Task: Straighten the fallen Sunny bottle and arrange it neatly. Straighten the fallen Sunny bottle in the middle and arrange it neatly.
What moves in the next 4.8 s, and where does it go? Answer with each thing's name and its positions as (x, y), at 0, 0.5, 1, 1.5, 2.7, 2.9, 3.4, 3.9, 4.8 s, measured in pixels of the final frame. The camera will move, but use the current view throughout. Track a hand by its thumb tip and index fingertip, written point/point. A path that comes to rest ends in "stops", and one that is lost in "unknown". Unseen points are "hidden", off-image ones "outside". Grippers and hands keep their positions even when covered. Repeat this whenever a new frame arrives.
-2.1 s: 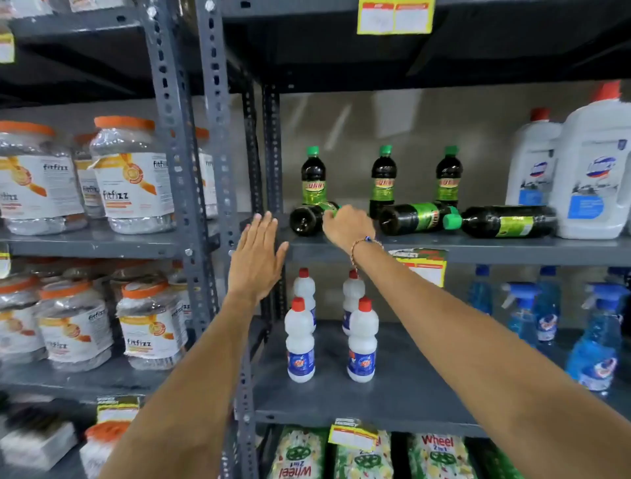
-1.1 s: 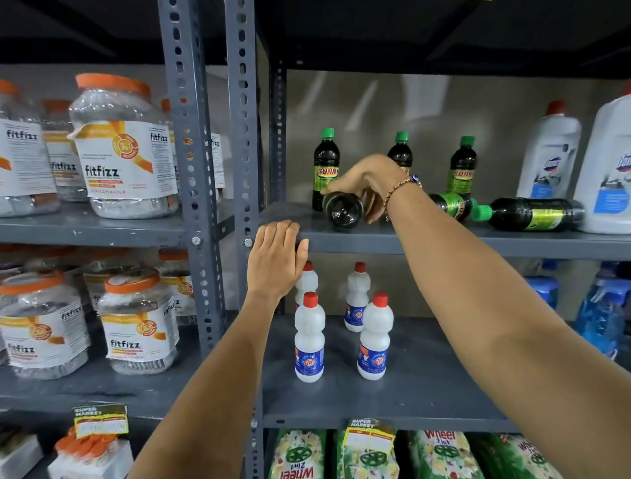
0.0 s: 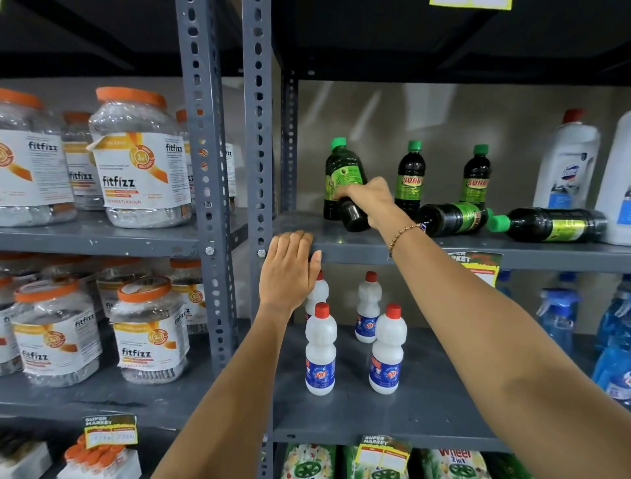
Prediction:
left hand: (314, 246)/(301, 238) (314, 245)/(302, 238) (314, 245)/(302, 237) (315, 246)/(303, 237) (314, 247)/(305, 239) (314, 248)/(304, 239) (333, 217)/(322, 209) (338, 221)/(328, 211) (414, 255)/(400, 237)
right hand: (323, 193)/(346, 192) (316, 201)/(354, 188) (320, 220)/(352, 201) (326, 220)/(352, 200) (329, 225)/(354, 205) (324, 225)/(351, 205) (349, 219)/(348, 211) (352, 221)/(350, 213) (420, 200)/(462, 197)

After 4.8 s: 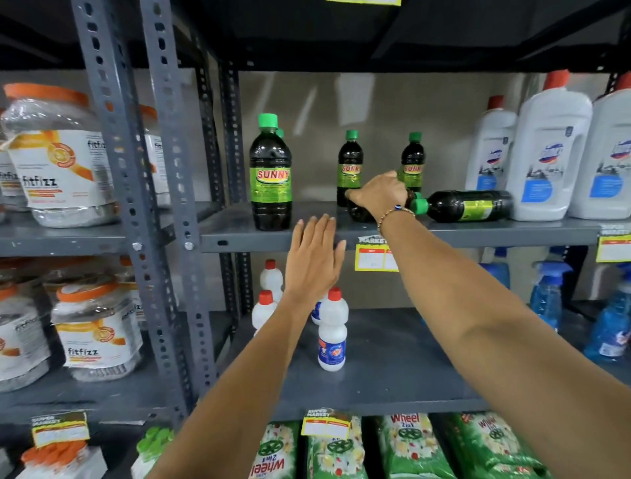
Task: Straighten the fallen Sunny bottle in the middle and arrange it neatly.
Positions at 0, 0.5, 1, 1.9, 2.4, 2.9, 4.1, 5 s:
dark Sunny bottle with green cap: (377, 207) (379, 210) (370, 172) (362, 175) (358, 174) (358, 175) (358, 176) (365, 177)
left hand: (338, 241)/(328, 225) (339, 239)/(326, 231) (338, 241)/(322, 230) (337, 242)/(323, 228) (337, 243)/(322, 229) (338, 243)/(323, 229) (353, 216)/(346, 205) (355, 218)/(344, 207)
right hand: (346, 189)/(387, 184) (370, 194)/(377, 190) (352, 184)/(372, 181) (350, 208)/(375, 189) (346, 207)/(374, 187) (343, 213)/(370, 194) (363, 211)/(367, 202) (381, 216)/(381, 204)

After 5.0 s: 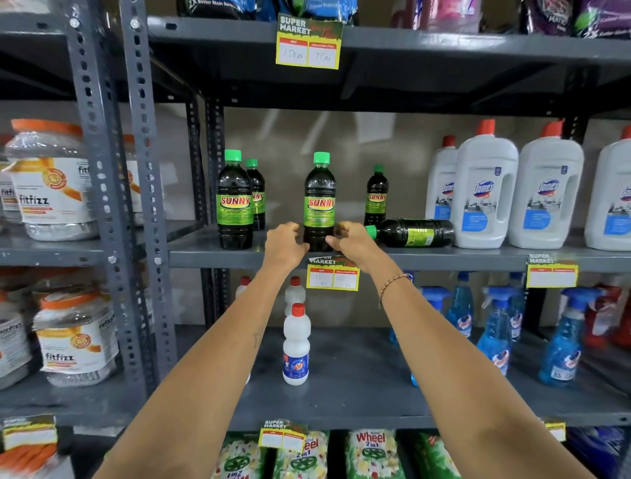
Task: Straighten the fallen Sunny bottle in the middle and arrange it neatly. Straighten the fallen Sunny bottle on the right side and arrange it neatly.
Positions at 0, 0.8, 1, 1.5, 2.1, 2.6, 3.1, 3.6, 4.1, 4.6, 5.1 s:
dark Sunny bottle with green cap: (412, 233) (406, 234) (406, 232) (404, 215) (398, 203) (391, 203) stops
left hand: (305, 241)/(298, 230) (380, 263)/(367, 251) (382, 260)/(366, 251) (380, 258)/(366, 250) (381, 259)/(367, 248) (380, 261)/(367, 249) (380, 261)/(367, 250) (379, 261)/(367, 250) (380, 262)/(369, 249) (381, 261)/(368, 251) (382, 242)/(370, 246)
right hand: (329, 239)/(334, 229) (422, 248)/(418, 211) (419, 249)/(412, 216) (404, 231)/(411, 203) (387, 231)/(405, 211) (382, 234)/(402, 215) (379, 234)/(399, 219) (377, 234)/(396, 219) (374, 236)/(391, 221) (375, 237)/(386, 223) (383, 235)/(389, 222)

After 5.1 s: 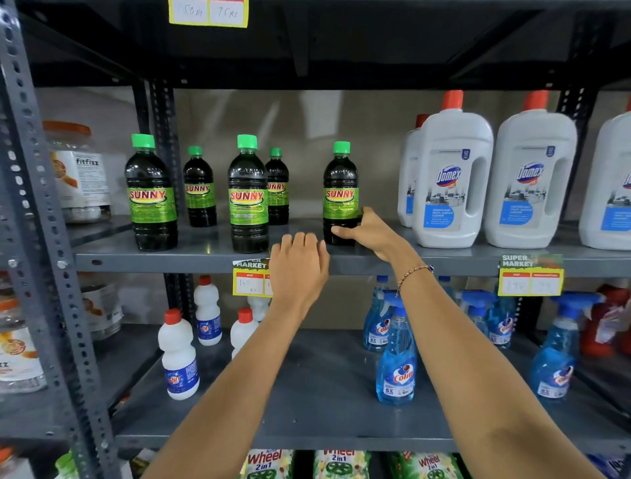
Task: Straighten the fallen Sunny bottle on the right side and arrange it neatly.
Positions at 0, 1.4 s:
left hand: (320, 242)/(310, 246) (330, 240)/(319, 225)
right hand: (330, 232)/(344, 217) (370, 229)/(372, 221)

